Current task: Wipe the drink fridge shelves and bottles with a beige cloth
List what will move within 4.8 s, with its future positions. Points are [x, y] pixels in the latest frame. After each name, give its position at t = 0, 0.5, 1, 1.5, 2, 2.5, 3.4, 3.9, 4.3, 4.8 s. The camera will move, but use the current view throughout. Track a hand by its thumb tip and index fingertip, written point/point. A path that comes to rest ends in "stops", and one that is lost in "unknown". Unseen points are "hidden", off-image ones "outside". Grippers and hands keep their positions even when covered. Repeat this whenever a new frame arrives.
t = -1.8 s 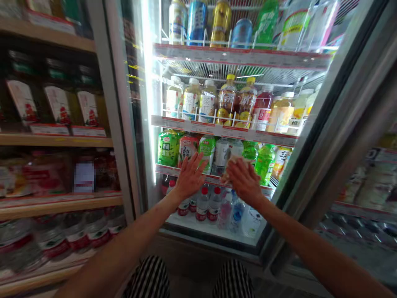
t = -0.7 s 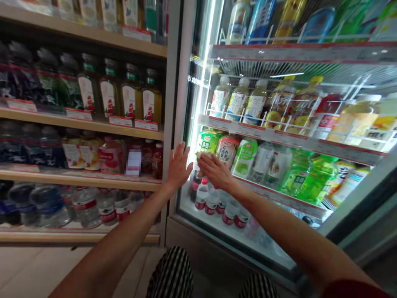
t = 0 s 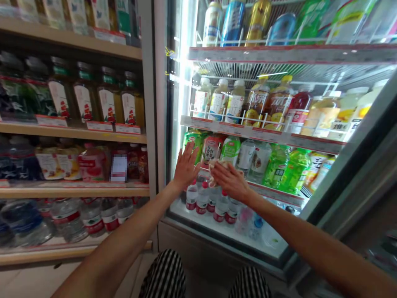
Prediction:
beige cloth: [217, 172] [284, 155] [270, 194] [243, 147] [184, 161] [191, 134] [250, 167] [293, 174] [278, 186] [245, 155]
left hand: [199, 163]/[199, 147] [221, 176]/[226, 161] [230, 181]/[238, 168] [204, 171]/[206, 157] [176, 166]/[173, 151] [172, 160]/[167, 145] [226, 165]/[230, 148] [248, 178]/[256, 163] [241, 179]/[249, 165] [207, 167]/[209, 154]
right hand: [222, 175]/[211, 167] [267, 177]/[266, 163] [275, 196]/[264, 187] [236, 169]/[229, 156] [186, 165]/[178, 158] [189, 152]/[181, 141] [252, 175]/[243, 164] [287, 186]/[284, 173] [283, 190]/[275, 179] [239, 169]/[231, 157]

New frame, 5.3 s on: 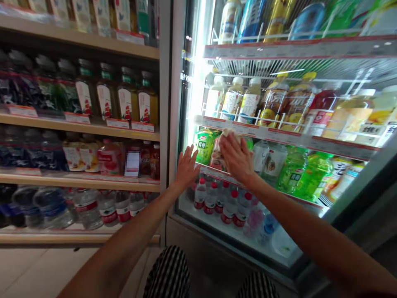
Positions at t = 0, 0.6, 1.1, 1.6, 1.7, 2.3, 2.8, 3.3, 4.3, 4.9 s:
beige cloth: [227, 142] [289, 154] [345, 184] [294, 185] [331, 160] [248, 162] [215, 139] [194, 159] [256, 181] [323, 177]
left hand: [199, 165]/[198, 151] [227, 171]/[231, 155] [254, 181]/[262, 167] [255, 181]/[264, 168] [250, 180]/[258, 166] [221, 167]/[225, 152] [191, 163]/[190, 149] [182, 161]/[178, 147] [225, 165]/[227, 149] [250, 171]/[262, 155]
right hand: [224, 162]/[216, 149] [278, 173]/[274, 158] [328, 193]/[337, 177] [296, 192]/[289, 179] [306, 180]/[311, 164] [249, 169]/[238, 158] [213, 157]/[204, 145] [196, 165]/[186, 157] [262, 183]/[251, 172] [319, 186]/[320, 170]

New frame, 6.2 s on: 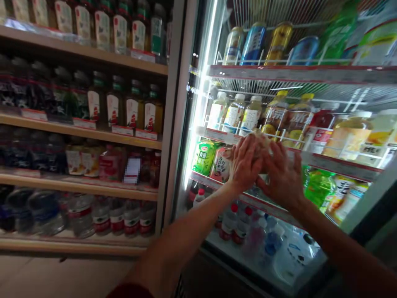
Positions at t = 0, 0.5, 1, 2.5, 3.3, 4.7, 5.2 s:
beige cloth: [256, 146] [236, 144] [263, 194] [253, 186] [246, 176] [273, 169] [266, 132]
left hand: [267, 161]/[263, 140] [237, 157]/[239, 140] [248, 194]/[265, 190] [242, 187]/[256, 180] [240, 182]/[255, 177] [265, 172]/[282, 167] [269, 150]/[285, 134]
right hand: [255, 169]/[260, 145] [302, 178]/[317, 158] [299, 176]/[315, 159] [287, 186]/[292, 170] [290, 186]/[293, 170] [337, 182]/[361, 164] [338, 182]/[363, 165]

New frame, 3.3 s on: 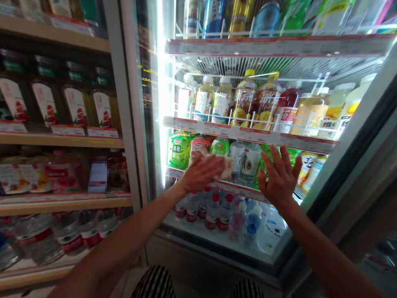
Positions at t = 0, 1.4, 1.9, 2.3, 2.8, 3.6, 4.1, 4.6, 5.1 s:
beige cloth: [217, 166] [242, 154] [230, 114] [234, 83] [283, 126] [239, 116] [183, 62] [222, 136] [172, 122]
left hand: [212, 172]/[225, 165] [235, 158]/[250, 151] [236, 134]/[248, 114] [247, 116]/[257, 88] [266, 128]/[296, 108] [226, 119]/[241, 105] [203, 92]/[202, 59] [213, 138]/[226, 123] [184, 140]/[181, 120]
right hand: [259, 169]/[260, 153] [300, 159]/[319, 138] [300, 159]/[320, 138] [316, 149]/[345, 125] [315, 136]/[348, 107] [287, 127]/[304, 100] [289, 131]/[306, 102] [275, 137]/[290, 109] [249, 148]/[253, 124]

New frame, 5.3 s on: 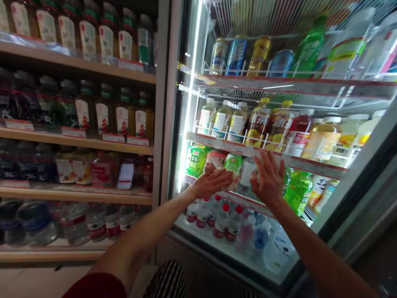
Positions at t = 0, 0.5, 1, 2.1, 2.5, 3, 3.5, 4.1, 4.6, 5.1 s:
beige cloth: [225, 177] [234, 172] [267, 152] [249, 201] [223, 174] [198, 170] [233, 199] [298, 205] [287, 217] [299, 192]
left hand: [217, 178]/[228, 170] [234, 185]/[239, 170] [210, 175]/[204, 157] [203, 192]/[196, 176] [187, 191]/[188, 176] [174, 187]/[174, 173] [194, 189]/[187, 175] [215, 198]/[208, 181] [219, 201]/[216, 184] [213, 200]/[212, 183]
right hand: [253, 172]/[255, 155] [239, 185]/[236, 171] [251, 164]/[246, 151] [244, 212]/[234, 200] [215, 193]/[209, 179] [195, 187]/[188, 175] [230, 206]/[221, 195] [279, 214]/[276, 200] [276, 223]/[270, 208] [270, 205]/[274, 192]

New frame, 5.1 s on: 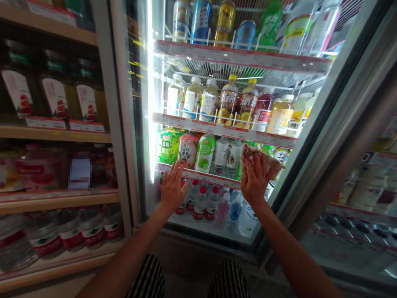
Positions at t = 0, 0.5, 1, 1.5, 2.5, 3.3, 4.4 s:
beige cloth: [261, 161] [217, 171] [222, 159] [194, 167] [219, 158] [311, 109] [191, 116]
left hand: [186, 183]/[183, 166] [178, 182]/[175, 165] [179, 182]/[177, 165] [168, 176]/[165, 160] [181, 152]/[177, 135] [178, 129]/[170, 113] [144, 146]/[139, 131]
right hand: [239, 178]/[241, 164] [213, 179]/[207, 165] [209, 175]/[205, 161] [191, 178]/[182, 166] [216, 165]/[208, 153] [273, 123]/[287, 103] [180, 139]/[172, 123]

